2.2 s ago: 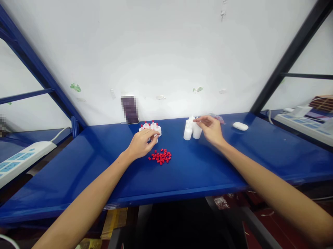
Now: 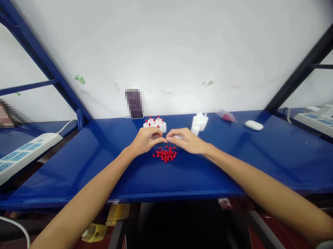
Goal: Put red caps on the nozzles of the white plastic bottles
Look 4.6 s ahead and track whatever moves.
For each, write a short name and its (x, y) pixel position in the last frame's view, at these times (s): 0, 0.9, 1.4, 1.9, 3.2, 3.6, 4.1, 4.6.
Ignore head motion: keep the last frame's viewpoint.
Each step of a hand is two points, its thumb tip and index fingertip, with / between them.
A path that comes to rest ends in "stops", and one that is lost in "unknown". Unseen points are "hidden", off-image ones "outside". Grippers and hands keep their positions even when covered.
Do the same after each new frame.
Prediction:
white plastic bottle: (178, 138) (177, 143) (171, 148) (173, 143) (176, 138) (176, 139) (174, 138) (162, 134)
small red cap: hidden hidden hidden hidden (170, 131) (169, 133) (164, 130) (159, 127)
left hand: (168, 141)/(161, 139) (168, 144)/(161, 144) (168, 149)/(162, 148) (167, 151)/(162, 147) (173, 135)/(170, 132) (173, 135)/(171, 133) (176, 139)/(172, 135) (164, 132)/(161, 131)
right hand: (167, 139)/(166, 143) (171, 144)/(167, 146) (169, 150)/(168, 148) (170, 144)/(169, 143) (172, 128)/(172, 142) (170, 129)/(172, 143) (170, 133)/(173, 141) (172, 127)/(170, 134)

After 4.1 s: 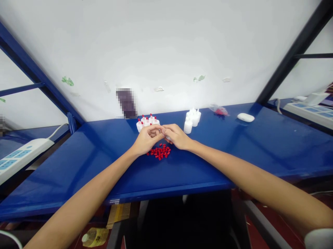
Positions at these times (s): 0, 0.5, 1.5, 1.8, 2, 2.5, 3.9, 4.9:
white plastic bottle: (166, 136) (155, 132) (159, 133) stops
white plastic bottle: hidden hidden (172, 137) (172, 138) (171, 138) (172, 135) (166, 135) (152, 132)
small red cap: hidden hidden hidden hidden (162, 145) (162, 138) hidden (157, 128)
left hand: (168, 136)/(165, 132) (157, 130)/(154, 129) (155, 140)/(162, 138) (161, 144)/(160, 147) (161, 145)/(161, 148) (162, 141)/(162, 141) (163, 136)/(166, 136) (158, 131)/(159, 131)
right hand: (162, 130)/(166, 138) (164, 124)/(163, 131) (166, 131)/(165, 133) (165, 132)/(164, 135) (166, 131)/(163, 136) (167, 133)/(167, 137) (163, 135)/(161, 132) (166, 136)/(163, 140)

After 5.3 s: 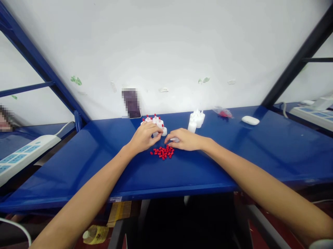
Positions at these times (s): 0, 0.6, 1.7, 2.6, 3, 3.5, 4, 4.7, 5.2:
white plastic bottle: (175, 140) (173, 133) (172, 135) (163, 133) (163, 133) (152, 124) (153, 126) (152, 131) (149, 130)
small red cap: (168, 145) (164, 133) (169, 126) hidden hidden (159, 118) hidden hidden (147, 123)
left hand: (161, 133)/(162, 135) (162, 133)/(164, 132) (168, 128)/(168, 139) (171, 135)/(172, 132) (171, 134)/(172, 133) (160, 121)/(162, 119) (161, 125)/(162, 121) (159, 127)/(163, 127) unknown
right hand: (171, 144)/(165, 145) (165, 137)/(164, 137) (169, 125)/(166, 131) (167, 131)/(167, 126) (168, 131)/(168, 125) (170, 122)/(168, 124) (198, 109)/(196, 105) (191, 118)/(192, 115) (186, 123)/(185, 120)

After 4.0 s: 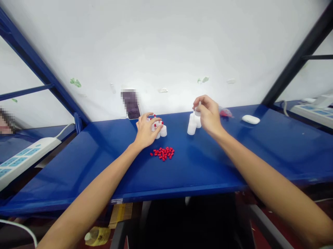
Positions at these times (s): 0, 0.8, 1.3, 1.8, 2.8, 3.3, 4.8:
white plastic bottle: (191, 126) (192, 126) (187, 130) (183, 133) (182, 133) (175, 133) (177, 137)
left hand: (161, 125)/(162, 121) (159, 128)/(163, 128) unknown
right hand: (198, 110)/(196, 106) (191, 118)/(192, 115) (186, 124)/(185, 120) (181, 126)/(178, 127) (178, 129)/(175, 132) (172, 135)/(169, 133) (171, 129)/(175, 140)

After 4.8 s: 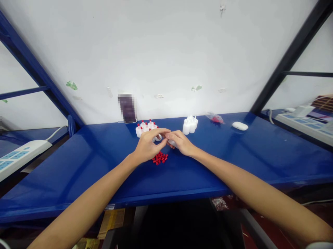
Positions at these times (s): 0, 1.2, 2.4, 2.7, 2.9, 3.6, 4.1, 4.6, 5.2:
white plastic bottle: (171, 142) (172, 143) (169, 142) (169, 142) (167, 142) (155, 142) stops
small red cap: hidden hidden (164, 139) (165, 139) (162, 137) (155, 131) (154, 134) (154, 137) hidden
left hand: (166, 138)/(170, 133) (158, 148)/(160, 149) (165, 140)/(165, 139) (166, 141)/(167, 140) (165, 141)/(166, 142) (159, 133)/(159, 133) (156, 138)/(156, 138) (159, 149)/(160, 150) (166, 142)/(166, 145)
right hand: (166, 134)/(169, 145) (169, 134)/(168, 145) (166, 137)/(169, 146) (167, 136)/(167, 145) (164, 138)/(165, 145) (167, 132)/(165, 135) (164, 138)/(165, 142) (168, 137)/(167, 144) (165, 139)/(165, 141)

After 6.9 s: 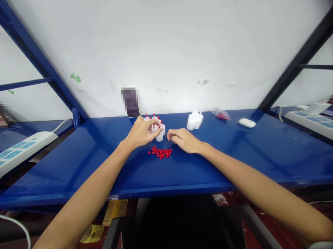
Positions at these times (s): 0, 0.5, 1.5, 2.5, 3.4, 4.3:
white plastic bottle: (178, 141) (178, 143) (178, 144) (179, 138) (174, 140) (173, 133)
small red cap: hidden hidden (170, 150) (172, 133) hidden hidden
left hand: (161, 128)/(158, 128) (161, 126)/(160, 128) (161, 127)/(161, 127) (171, 134)/(171, 132) (170, 140)/(172, 141) (169, 132)/(167, 132)
right hand: (173, 138)/(171, 142) (176, 152)/(170, 148) (173, 152)/(172, 151) (173, 127)/(171, 133) (171, 136)/(168, 135) (171, 126)/(168, 132)

